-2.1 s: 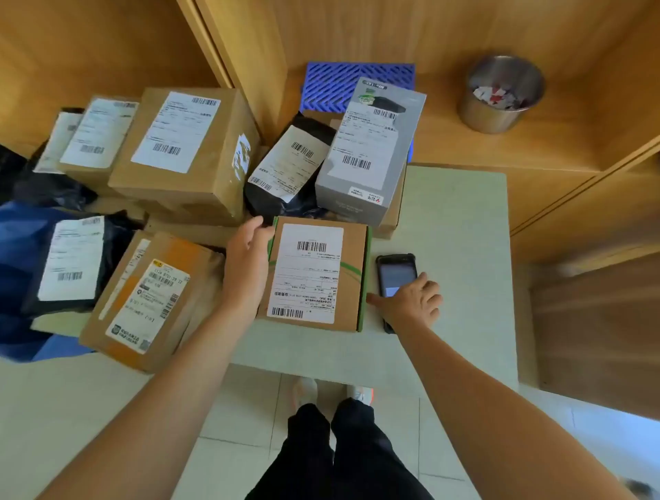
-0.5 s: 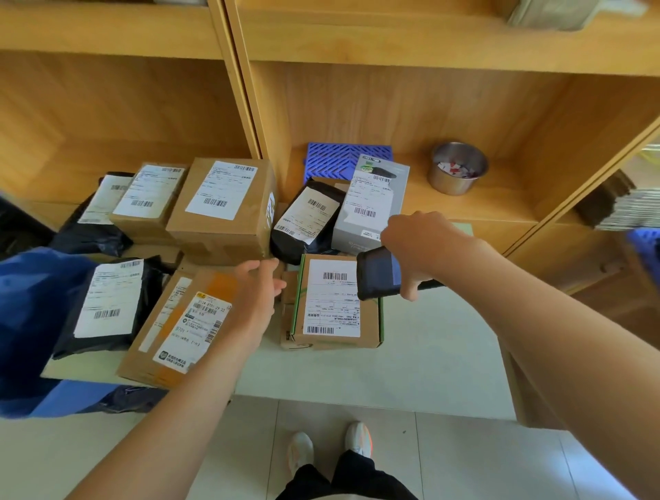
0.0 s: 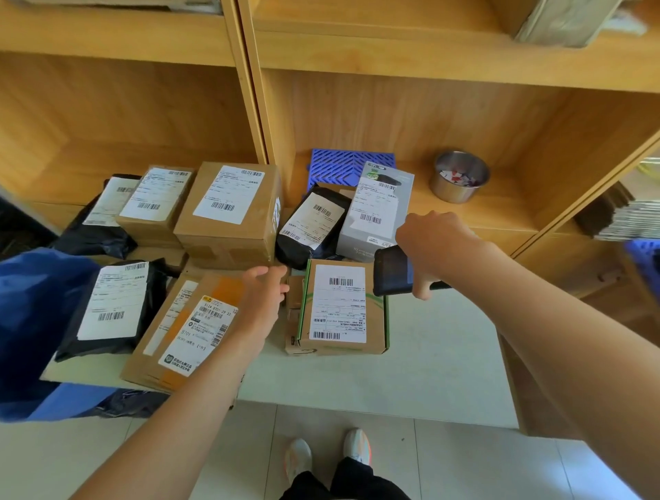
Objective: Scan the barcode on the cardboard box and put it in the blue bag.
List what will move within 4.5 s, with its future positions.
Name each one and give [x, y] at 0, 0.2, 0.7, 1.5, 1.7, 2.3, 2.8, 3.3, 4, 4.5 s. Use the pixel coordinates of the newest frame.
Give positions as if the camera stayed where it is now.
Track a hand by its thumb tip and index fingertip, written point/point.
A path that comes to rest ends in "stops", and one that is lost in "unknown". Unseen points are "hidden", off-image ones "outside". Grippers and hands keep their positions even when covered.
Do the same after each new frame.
black handheld barcode scanner: [407, 271] [404, 265] [382, 289] [274, 257] [171, 266] outside outside outside outside outside
square cardboard box with green edges: [343, 305] [343, 305] [341, 306] [240, 281] [160, 288] [4, 299] [8, 287] [58, 323] [85, 376] [85, 376]
left hand: [283, 267]/[275, 269] [287, 266]/[279, 268] [304, 281]/[312, 294] [181, 278]/[178, 264] [63, 296]/[67, 281] outside outside outside outside outside
right hand: [424, 294]/[416, 252] [416, 288]/[415, 250] [364, 294]/[377, 285] [252, 263]/[268, 250] [140, 275]/[170, 257] outside outside outside outside/[4, 286] outside/[19, 237]

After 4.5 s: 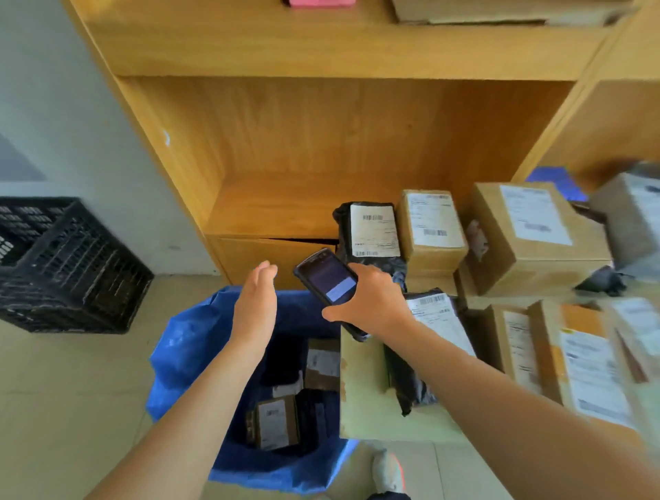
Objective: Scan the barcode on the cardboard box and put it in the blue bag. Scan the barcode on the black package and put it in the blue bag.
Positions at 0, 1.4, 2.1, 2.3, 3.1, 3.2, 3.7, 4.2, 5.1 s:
black handheld barcode scanner: [334, 289] [605, 363] [531, 324] [504, 317] [446, 309] [427, 307] [284, 334] [273, 366] [329, 310]
black plastic package with long label: [433, 335] [433, 335] [433, 335] [433, 335] [394, 334] [376, 330] [268, 355] [272, 391] [282, 425]
left hand: [270, 265]/[267, 262] [459, 359]/[470, 364] [444, 337]/[463, 350] [432, 336]/[405, 317] [401, 325]/[406, 330] [377, 325]/[385, 327] [230, 364]/[250, 366] [228, 389]/[244, 388] [268, 312]/[268, 304]
right hand: [321, 313]/[342, 273] [638, 399]/[609, 345] [527, 348]/[532, 327] [490, 327]/[498, 323] [427, 310]/[440, 311] [406, 309]/[422, 310] [261, 343]/[277, 336] [258, 376]/[271, 366] [324, 332]/[334, 290]

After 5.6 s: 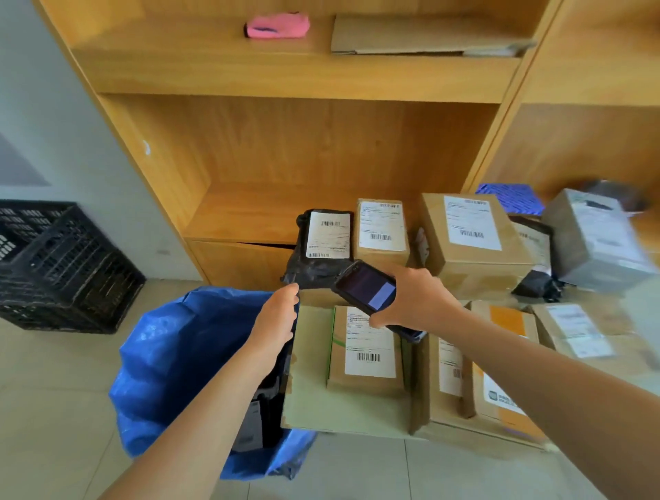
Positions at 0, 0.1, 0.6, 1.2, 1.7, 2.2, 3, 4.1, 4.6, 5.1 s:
black handheld barcode scanner: [376, 296] [393, 306] [461, 338] [465, 352] [396, 314] [392, 333] [264, 331] [239, 356] [248, 289] [334, 218]
small cardboard box with green stripe: [367, 347] [367, 347] [367, 347] [367, 347] [367, 347] [362, 348] [249, 354] [290, 381] stops
left hand: [294, 286]/[302, 290] [309, 288]/[309, 289] [351, 324]/[346, 326] [339, 326]/[334, 328] [328, 315]/[333, 327] [336, 332]/[347, 341] [189, 343]/[206, 347] [173, 360]/[168, 353] [190, 267]/[196, 272] [270, 190]/[269, 196]
right hand: [364, 322]/[382, 284] [388, 334]/[401, 295] [472, 370]/[472, 326] [474, 376]/[470, 334] [375, 319]/[395, 318] [375, 330]/[389, 330] [244, 338]/[261, 329] [226, 368]/[243, 348] [240, 309]/[256, 270] [332, 242]/[345, 212]

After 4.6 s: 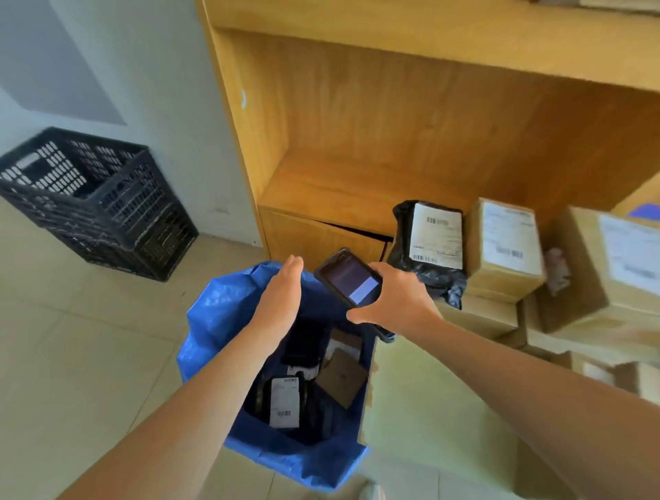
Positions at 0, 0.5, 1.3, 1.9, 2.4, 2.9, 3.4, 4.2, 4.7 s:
black handheld barcode scanner: [356, 290] [486, 227] [576, 220] [484, 202] [469, 216] [453, 216] [341, 232] [311, 311] [346, 263]
crinkled black plastic package: [430, 248] [430, 248] [437, 245] [428, 251] [425, 253] [417, 247] [318, 270] [295, 370] [295, 370]
left hand: [300, 254]/[296, 257] [419, 180]/[402, 184] [451, 174]/[430, 183] [418, 195]/[400, 195] [413, 210]/[398, 212] [417, 211]/[422, 218] [301, 238]/[302, 246] [256, 305]/[245, 301] [303, 237]/[315, 249]
right hand: [348, 313]/[364, 267] [483, 258]/[496, 220] [580, 247]/[593, 213] [465, 203]/[478, 210] [450, 214]/[464, 219] [435, 211]/[447, 220] [322, 231]/[337, 235] [297, 318]/[313, 308] [335, 273]/[356, 253]

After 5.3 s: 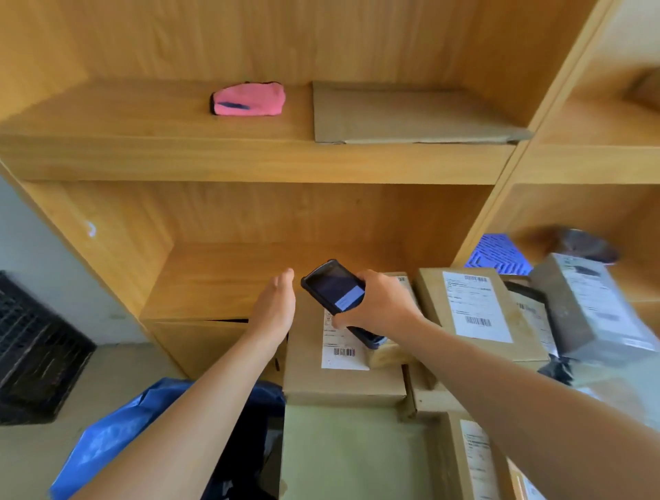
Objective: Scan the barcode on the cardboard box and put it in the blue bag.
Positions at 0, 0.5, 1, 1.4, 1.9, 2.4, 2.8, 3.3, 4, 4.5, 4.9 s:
black handheld barcode scanner: [343, 299] [456, 304] [489, 315] [501, 319] [424, 286] [414, 295] [384, 294] [230, 350] [214, 422] [288, 379] [377, 352]
small narrow taped cardboard box: [392, 328] [392, 328] [392, 328] [392, 328] [392, 328] [388, 321] [359, 321] [221, 376] outside outside hidden
left hand: [286, 269]/[287, 271] [362, 277]/[351, 285] [374, 283]/[363, 287] [366, 285]/[353, 291] [362, 282]/[358, 289] [379, 290]/[381, 299] [337, 289]/[356, 304] [168, 360]/[196, 368] [131, 427]/[144, 434] [235, 355]/[239, 358] [294, 326]/[311, 337]
right hand: [333, 321]/[351, 290] [453, 331]/[471, 301] [501, 339]/[496, 299] [513, 338]/[506, 301] [406, 292]/[423, 293] [394, 295]/[412, 295] [365, 296]/[382, 294] [206, 363]/[226, 351] [198, 446]/[224, 416] [282, 405]/[303, 367] [377, 376]/[390, 343]

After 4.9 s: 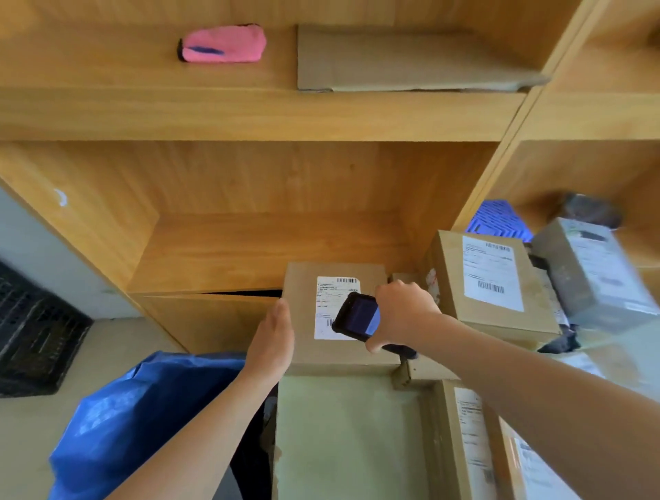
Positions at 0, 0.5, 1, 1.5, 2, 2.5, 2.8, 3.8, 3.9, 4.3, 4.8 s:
black handheld barcode scanner: [369, 323] [412, 325] [388, 296] [387, 300] [373, 301] [368, 297] [348, 294] [205, 394] [203, 398] [202, 418] [221, 392]
wide flat plain cardboard box: [333, 314] [333, 314] [333, 314] [337, 310] [334, 309] [326, 319] [299, 323] [150, 453] [148, 458] [166, 473] [166, 473]
left hand: [281, 297]/[301, 309] [324, 288]/[331, 289] [316, 295]/[321, 292] [298, 306]/[279, 295] [286, 306]/[287, 308] [267, 313]/[274, 320] [232, 324]/[239, 331] [75, 496]/[86, 498] outside [101, 475]/[86, 480] [120, 439]/[116, 434]
right hand: [369, 347]/[383, 313] [423, 349]/[425, 312] [373, 308]/[393, 292] [368, 301]/[385, 295] [357, 304]/[375, 292] [349, 300]/[372, 288] [328, 301]/[349, 287] [182, 411]/[204, 383] [180, 416]/[203, 386] [181, 440]/[205, 398] [204, 413]/[226, 374]

